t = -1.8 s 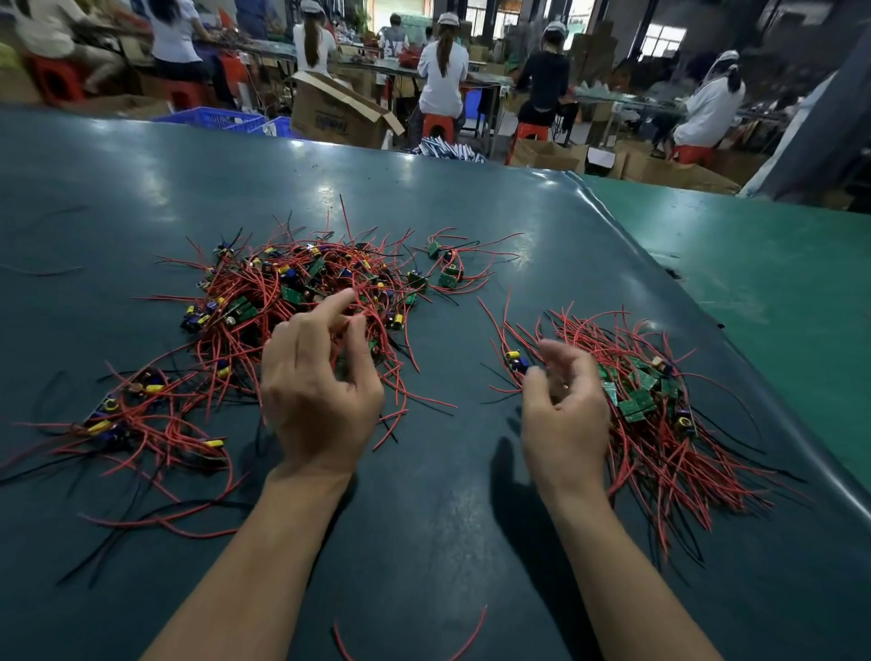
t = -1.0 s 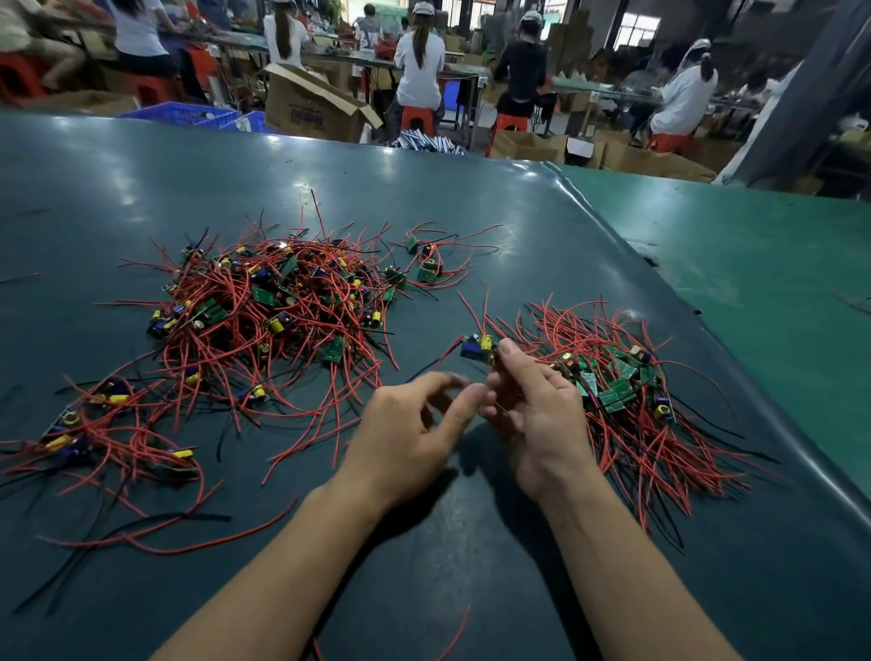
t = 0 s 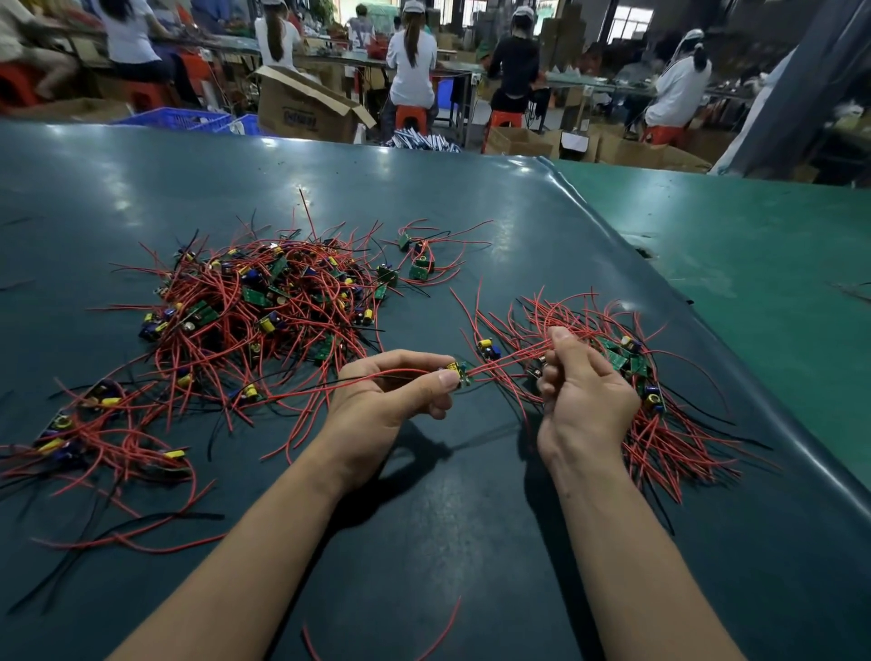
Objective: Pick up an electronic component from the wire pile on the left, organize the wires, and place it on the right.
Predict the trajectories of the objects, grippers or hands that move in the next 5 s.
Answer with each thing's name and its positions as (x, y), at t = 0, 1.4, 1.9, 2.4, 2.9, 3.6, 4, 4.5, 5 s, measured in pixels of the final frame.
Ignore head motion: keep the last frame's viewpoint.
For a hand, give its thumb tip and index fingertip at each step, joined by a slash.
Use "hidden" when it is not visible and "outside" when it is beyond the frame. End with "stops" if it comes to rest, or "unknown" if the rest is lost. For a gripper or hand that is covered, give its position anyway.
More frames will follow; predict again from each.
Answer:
small green circuit board with red and black wires: (459, 373) (457, 384) (493, 360) (535, 333) (451, 383) (464, 407) (447, 375) (455, 395) (580, 352)
left hand: (455, 381)/(456, 368) (467, 400)/(453, 385) (421, 348)/(410, 359) (370, 326)/(391, 340) (443, 376)/(455, 381) (464, 416)/(439, 423) (452, 385)/(445, 391) (454, 400)/(451, 378) (351, 337)/(356, 330)
right hand: (554, 330)/(553, 343) (571, 331)/(570, 321) (413, 398)/(419, 341) (534, 333)/(503, 307) (451, 368)/(438, 365) (518, 340)/(508, 342) (541, 321)/(517, 343) (451, 383)/(439, 377) (556, 336)/(556, 342)

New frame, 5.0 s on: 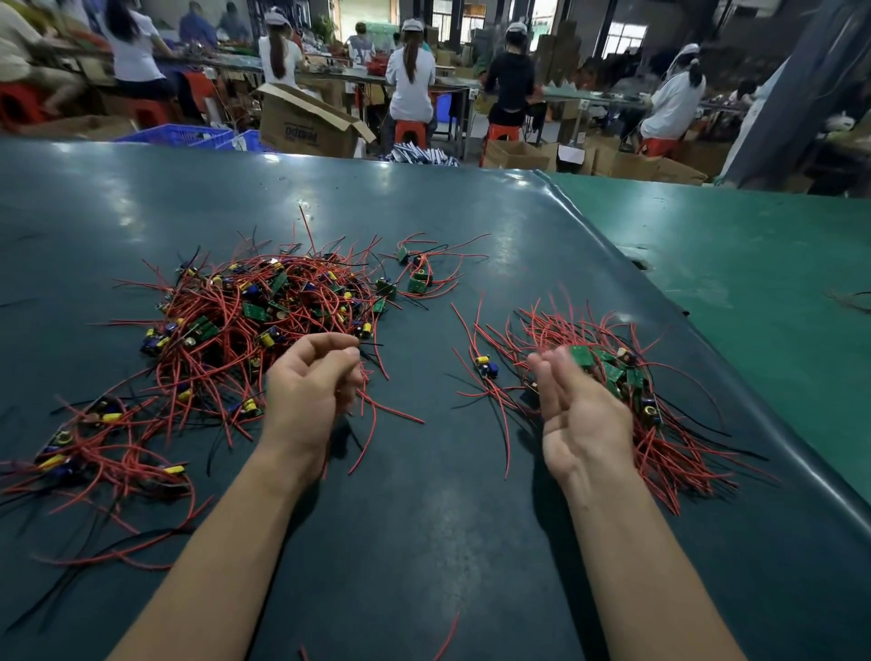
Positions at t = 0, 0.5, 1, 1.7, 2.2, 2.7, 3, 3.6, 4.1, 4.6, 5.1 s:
small blue and yellow circuit board with wires: (271, 338) (271, 338) (320, 339) (393, 340) (460, 354) (440, 371) (449, 375) (441, 394) (422, 378) (435, 401) (447, 418)
left hand: (350, 352)/(355, 345) (321, 368)/(316, 363) (293, 357)/(271, 330) (385, 345)/(380, 326) (441, 385)/(441, 383) (437, 382)/(430, 372) (446, 395)/(442, 372) (437, 393)/(439, 392) (416, 375)/(424, 362) (427, 394)/(447, 374) (443, 410)/(470, 401)
right hand: (553, 349)/(554, 355) (561, 343)/(526, 365) (542, 336)/(505, 374) (437, 399)/(428, 395) (469, 364)/(459, 362) (457, 374)/(453, 369) (467, 363)/(459, 384) (532, 347)/(532, 355) (557, 337)/(544, 367) (450, 381)/(436, 398) (446, 389)/(446, 398)

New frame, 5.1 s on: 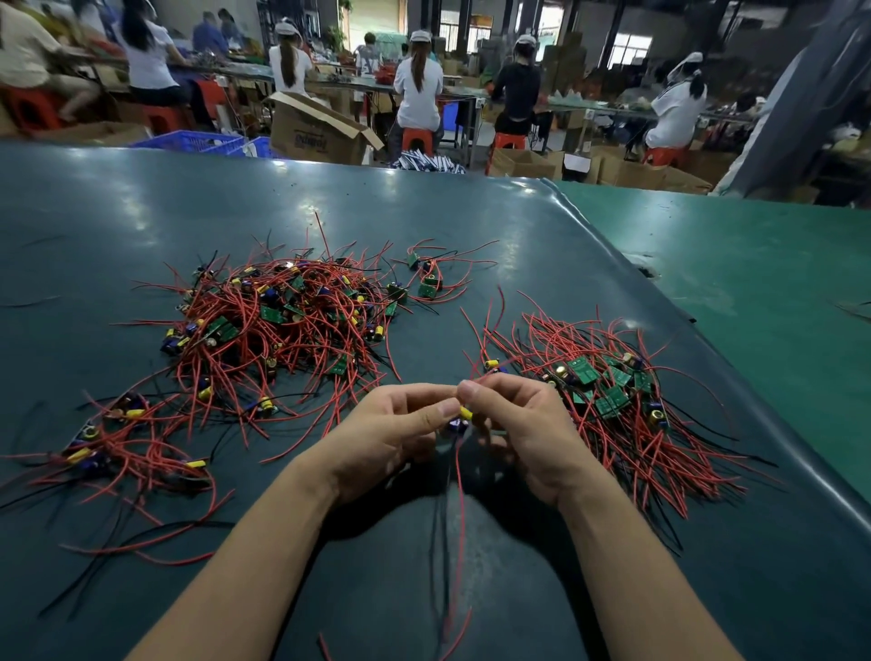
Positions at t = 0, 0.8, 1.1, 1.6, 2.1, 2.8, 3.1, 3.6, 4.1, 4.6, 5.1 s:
small blue and yellow circuit board with wires: (460, 418) (450, 436) (443, 414) (450, 431) (501, 416) (573, 395) (604, 386) stops
left hand: (456, 410)/(482, 402) (453, 424)/(464, 456) (446, 400)/(463, 430) (454, 418)/(468, 455) (451, 395)/(465, 414) (345, 338)/(355, 325) (366, 358)/(373, 347) (283, 338)/(259, 348) (288, 367)/(268, 358) (290, 369)/(282, 352) (310, 350)/(293, 333)
right hand: (459, 389)/(459, 399) (543, 351)/(534, 355) (470, 382)/(445, 391) (534, 347)/(525, 365) (442, 395)/(437, 441) (551, 331)/(526, 326) (541, 357)/(531, 357) (521, 362)/(509, 358) (512, 361)/(498, 356) (502, 363)/(489, 361) (493, 368)/(480, 369)

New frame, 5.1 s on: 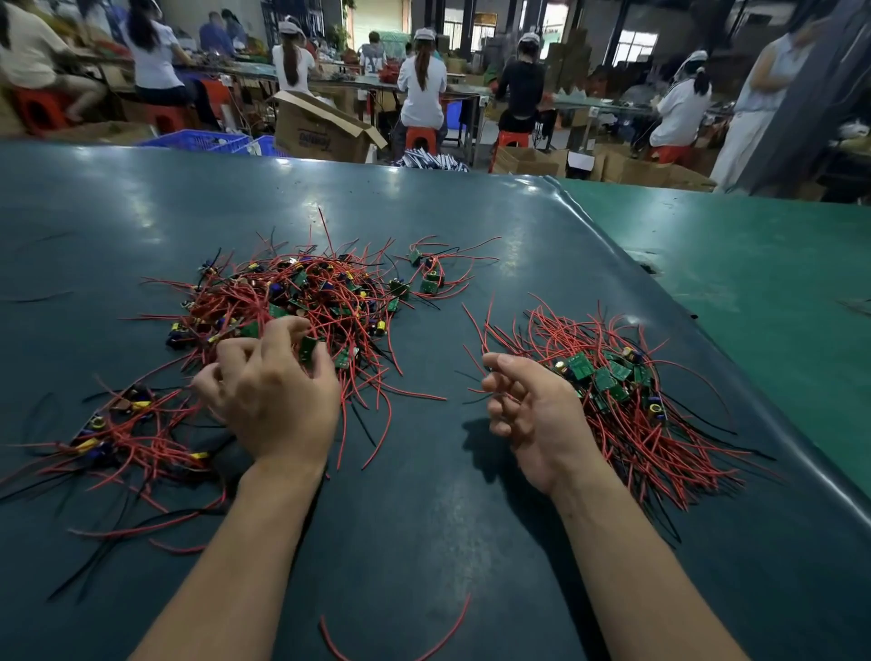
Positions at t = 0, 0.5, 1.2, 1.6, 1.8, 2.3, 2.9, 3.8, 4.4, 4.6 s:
small green and yellow circuit board with wires: (308, 350) (368, 364) (462, 386) (462, 388) (459, 387) (461, 377) (444, 375) (455, 378) (462, 380) (446, 358)
left hand: (313, 343)/(296, 326) (483, 394)/(478, 392) (456, 373)/(459, 369) (451, 386)/(463, 376) (449, 379)/(457, 374) (447, 370)/(449, 360) (429, 352)/(414, 362) (451, 364)/(443, 365) (456, 373)/(452, 378) (447, 363)/(435, 355)
right hand: (493, 362)/(480, 362) (469, 353)/(434, 377) (463, 369)/(454, 374) (463, 379)/(462, 379) (462, 376)/(461, 377) (477, 368)/(489, 362) (467, 367)/(460, 368) (451, 375)/(450, 363) (471, 367)/(470, 368) (494, 353)/(484, 358)

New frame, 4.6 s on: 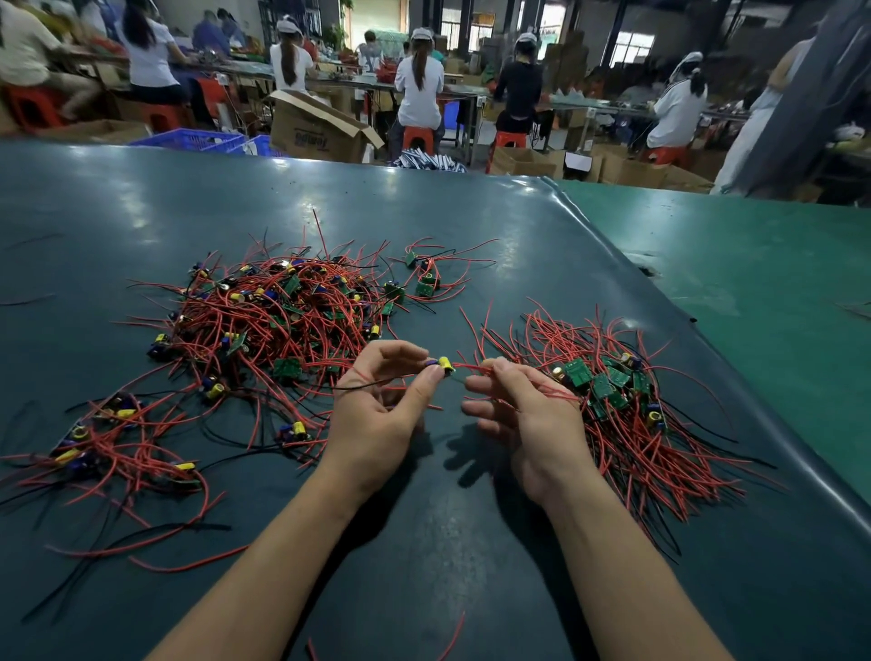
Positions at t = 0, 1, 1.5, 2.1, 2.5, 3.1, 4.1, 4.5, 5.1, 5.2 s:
small green and yellow circuit board with wires: (440, 365) (457, 396) (450, 400) (449, 403) (464, 419) (446, 383) (409, 362) (450, 366) (458, 378) (460, 380)
left hand: (441, 371)/(428, 362) (476, 405)/(458, 402) (461, 408)/(451, 405) (459, 409)/(448, 410) (466, 427)/(457, 424) (459, 394)/(447, 383) (434, 359)/(413, 359) (452, 376)/(447, 355) (451, 384)/(447, 385) (450, 385)/(447, 392)
right hand: (489, 359)/(479, 365) (489, 361)/(484, 374) (518, 354)/(504, 376) (529, 355)/(524, 346) (543, 354)/(532, 351) (480, 368)/(460, 381) (462, 373)/(467, 344) (449, 378)/(458, 363) (468, 369)/(457, 367) (472, 364)/(463, 366)

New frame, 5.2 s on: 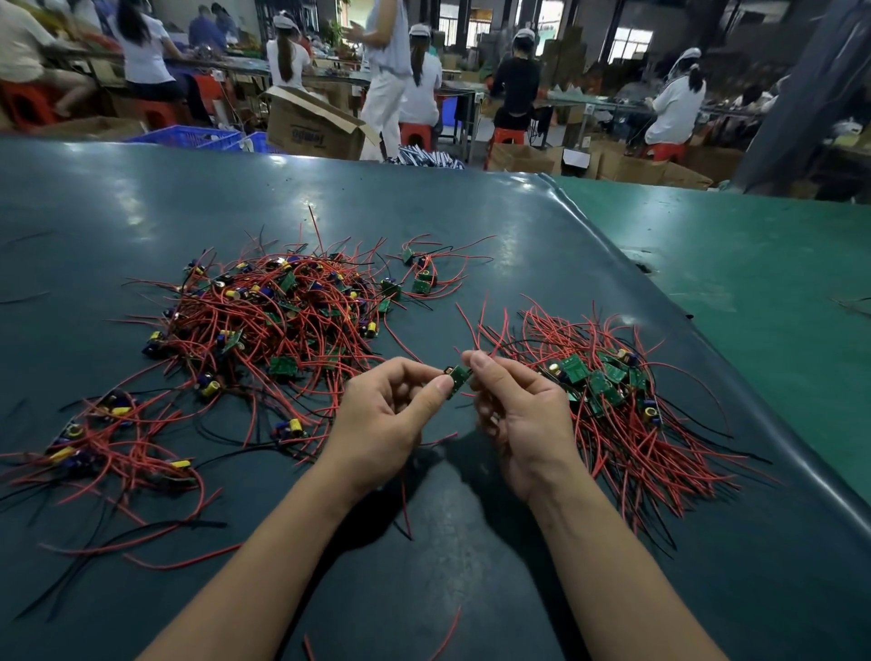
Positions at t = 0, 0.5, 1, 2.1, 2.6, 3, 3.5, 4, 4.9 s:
small green and yellow circuit board with wires: (456, 376) (465, 383) (382, 329) (610, 357) stops
small blue and yellow circuit board with wires: (394, 407) (394, 407) (394, 407) (394, 407) (394, 407) (388, 398) (459, 375) (447, 377) (442, 391)
left hand: (446, 381)/(443, 387) (449, 383)/(451, 391) (377, 334)/(384, 338) (352, 341)/(352, 354) (331, 358)/(328, 358) (404, 386)/(390, 385) (450, 379)/(427, 376) (436, 376)/(428, 363) (441, 375)/(442, 375)
right hand: (468, 360)/(459, 362) (581, 340)/(570, 339) (493, 341)/(461, 376) (608, 354)/(599, 358) (526, 350)/(512, 361) (496, 356)/(482, 372) (469, 362)/(465, 362) (458, 370)/(447, 364) (452, 379)/(441, 370)

